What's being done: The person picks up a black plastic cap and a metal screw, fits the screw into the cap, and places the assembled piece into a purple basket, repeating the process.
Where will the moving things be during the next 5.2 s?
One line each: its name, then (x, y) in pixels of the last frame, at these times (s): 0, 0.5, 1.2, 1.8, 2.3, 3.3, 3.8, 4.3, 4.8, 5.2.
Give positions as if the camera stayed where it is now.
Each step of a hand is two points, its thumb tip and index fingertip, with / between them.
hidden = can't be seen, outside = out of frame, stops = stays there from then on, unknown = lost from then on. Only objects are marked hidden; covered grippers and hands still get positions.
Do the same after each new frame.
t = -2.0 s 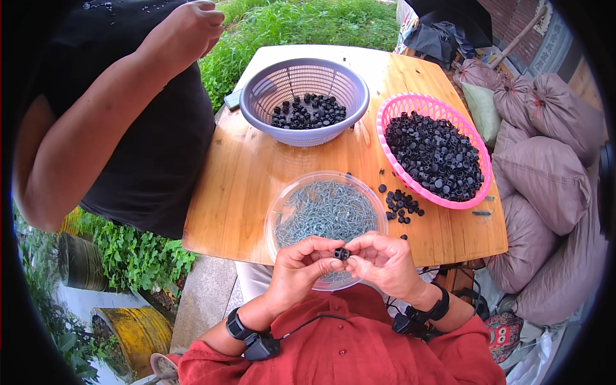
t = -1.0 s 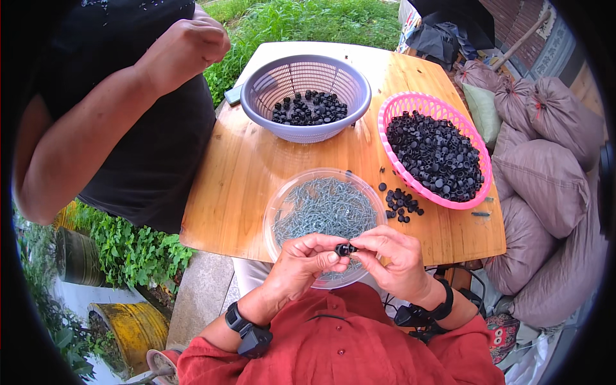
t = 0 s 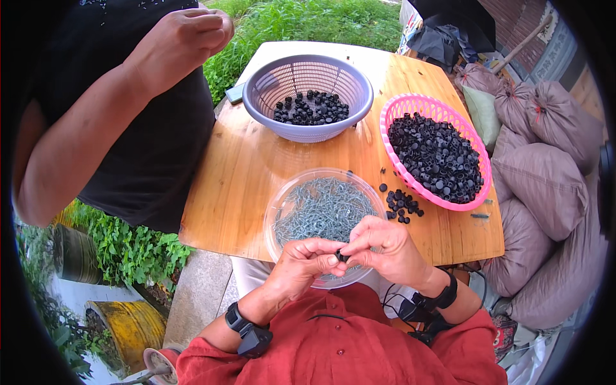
black plastic cap assembly: (342, 255) (343, 256) (345, 251) (343, 252) (336, 247) (305, 154) hidden hidden hidden hidden
black plastic cap: (391, 215) (391, 215) (391, 215) (391, 215) (391, 215) (391, 215) (391, 215) (388, 215) (314, 229) (296, 235)
left hand: (333, 258)/(342, 245) (336, 261)/(346, 247) (338, 253)/(347, 242) (335, 258)/(343, 245) (330, 253)/(335, 240) (308, 169)/(304, 159) (300, 137)/(294, 121) (354, 234)/(358, 221) (310, 232)/(314, 223) (293, 238)/(295, 229)
right hand: (351, 260)/(347, 251) (348, 266)/(342, 250) (357, 252)/(354, 247) (351, 258)/(349, 244) (347, 250)/(337, 232) (378, 230)/(363, 218) (407, 227)/(407, 217) (395, 222)/(395, 217) (355, 234)/(356, 223) (338, 226)/(337, 220)

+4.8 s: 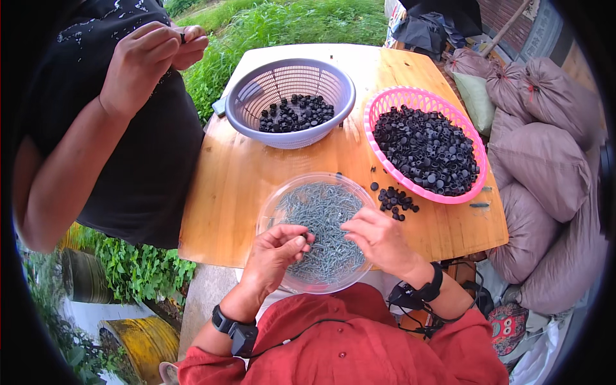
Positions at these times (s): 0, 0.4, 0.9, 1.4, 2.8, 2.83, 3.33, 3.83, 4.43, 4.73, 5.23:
black plastic cap: (305, 236) (288, 242) (316, 237) (317, 239) (320, 247) stops
thin metal screw: hidden hidden (330, 226) (324, 236) (326, 245) (326, 245) (326, 245) (326, 248) (331, 240) (328, 245) (328, 247)
left hand: (302, 239)/(305, 229) (286, 246)/(287, 237) (315, 242)/(315, 231) (310, 241)/(315, 230) (312, 248)/(321, 239) (312, 248)/(321, 239) (312, 247)/(319, 238) (316, 251)/(324, 239) (308, 247)/(317, 233) (317, 256)/(319, 237) (313, 251)/(318, 239)
right hand: (348, 237)/(347, 227) (331, 230)/(328, 225) (336, 230)/(332, 223) (332, 240)/(331, 235) (328, 246)/(333, 240) (329, 245)/(333, 240) (329, 250)/(333, 242) (334, 249)/(333, 243) (338, 244)/(339, 240) (338, 250)/(337, 243) (334, 251)/(335, 244)

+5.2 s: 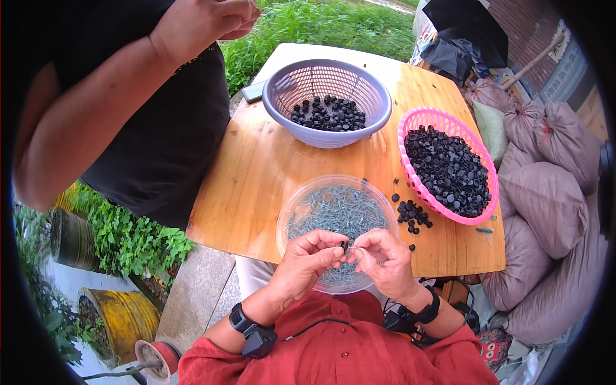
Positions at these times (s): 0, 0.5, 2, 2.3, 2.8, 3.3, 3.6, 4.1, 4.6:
black plastic cap: (345, 246) (346, 250) (338, 256) (331, 240) (330, 239) (337, 244) (332, 245) (337, 247) (336, 251)
thin metal screw: (351, 248) (352, 252) (341, 258) (335, 239) (334, 237) (342, 242) (336, 244) hidden hidden
black plastic cap: (396, 197) (396, 197) (396, 197) (391, 198) (385, 198) (347, 243) (346, 243) (342, 248) (340, 253)
left hand: (337, 250)/(343, 239) (338, 252)/(345, 244) (330, 259)/(338, 251) (323, 242)/(331, 233) (321, 244)/(328, 231) (327, 246)/(335, 235) (323, 246)/(328, 235) (327, 249)/(335, 239) (328, 251)/(328, 248)
right hand: (357, 252)/(359, 246) (358, 253)/(359, 249) (350, 264)/(349, 260) (396, 204)/(394, 200) (392, 202)/(391, 195) (356, 244)/(350, 235) (353, 247)/(348, 236) (349, 250)/(344, 239) (348, 254)/(344, 244)

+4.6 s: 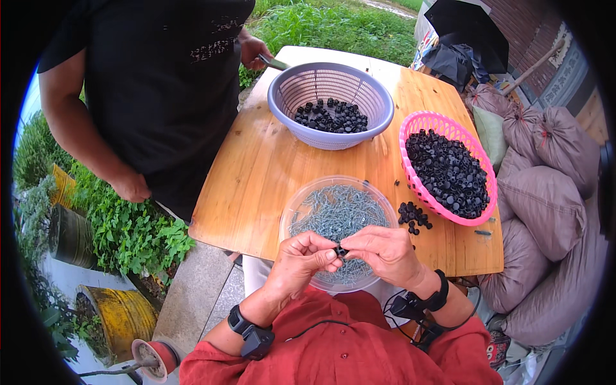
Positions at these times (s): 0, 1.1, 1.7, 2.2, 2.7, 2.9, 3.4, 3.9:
black plastic cap: (339, 250) (336, 245) (336, 238) (330, 187) hidden hidden hidden hidden
black plastic cap: (344, 251) (340, 245) (345, 238) (341, 187) hidden hidden hidden hidden
black plastic cap: (367, 181) (367, 181) (367, 181) (367, 181) (367, 181) (367, 181) (366, 177) (379, 214)
left hand: (331, 250)/(331, 247) (333, 247)/(331, 239) (336, 244)/(338, 228) (329, 192)/(330, 187) (313, 139)/(310, 129) (292, 210)/(289, 196) (280, 209)/(274, 195) (377, 226)/(379, 217)
right hand: (351, 253)/(348, 242) (348, 243)/(343, 240) (345, 239)/(341, 236) (372, 216)/(364, 203) (382, 193)/(375, 175) (373, 188)/(361, 177) (372, 182)/(370, 178) (395, 216)/(391, 216)

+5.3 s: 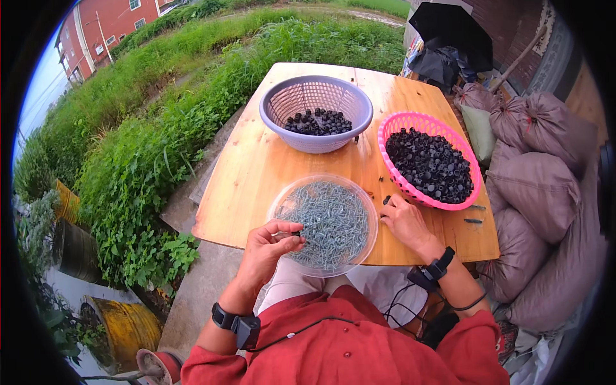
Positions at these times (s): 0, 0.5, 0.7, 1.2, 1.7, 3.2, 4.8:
black plastic cap: (296, 233) (305, 233) (309, 229) (316, 227) (322, 230) (320, 225) (328, 225)
black plastic cap: hidden (383, 212) (383, 212) (383, 212) (383, 212) (384, 217) (336, 222)
left hand: (297, 240)/(299, 227) (306, 240)/(304, 228) (309, 237)/(307, 225) (314, 233)/(314, 221) (318, 234)/(320, 224) (314, 230)/(317, 218) (320, 229)/(325, 220)
right hand: (384, 218)/(382, 213) (337, 216)/(331, 211) (335, 216)/(332, 212) (331, 228)/(327, 222) (332, 229)/(328, 222) (389, 224)/(387, 214) (342, 231)/(338, 217)

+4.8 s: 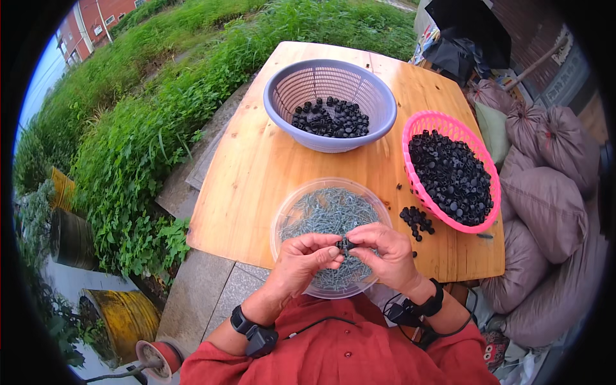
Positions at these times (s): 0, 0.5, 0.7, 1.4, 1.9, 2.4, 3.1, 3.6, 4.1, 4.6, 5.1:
black plastic cap: (350, 244) (348, 245) (352, 243) (352, 246) (347, 254) (345, 253) (344, 257) (344, 248) (340, 247) (342, 255) (342, 255)
left hand: (331, 248)/(337, 237) (330, 248)/(334, 238) (333, 248)/(336, 238) (340, 251)/(343, 244) (335, 257)/(335, 252) (335, 260)/(336, 258) (333, 261)/(333, 261) (340, 253)/(336, 238) (336, 253)/(335, 237) (338, 260)/(336, 246) (340, 261)/(341, 245)
right hand: (355, 251)/(353, 237) (354, 251)/(355, 242) (356, 252)/(361, 240) (358, 254)/(360, 243) (352, 258)/(353, 250) (351, 257)/(351, 252) (350, 256)/(349, 254) (351, 244)/(350, 239) (347, 252)/(345, 241) (348, 258)/(344, 246) (348, 258)/(348, 250)

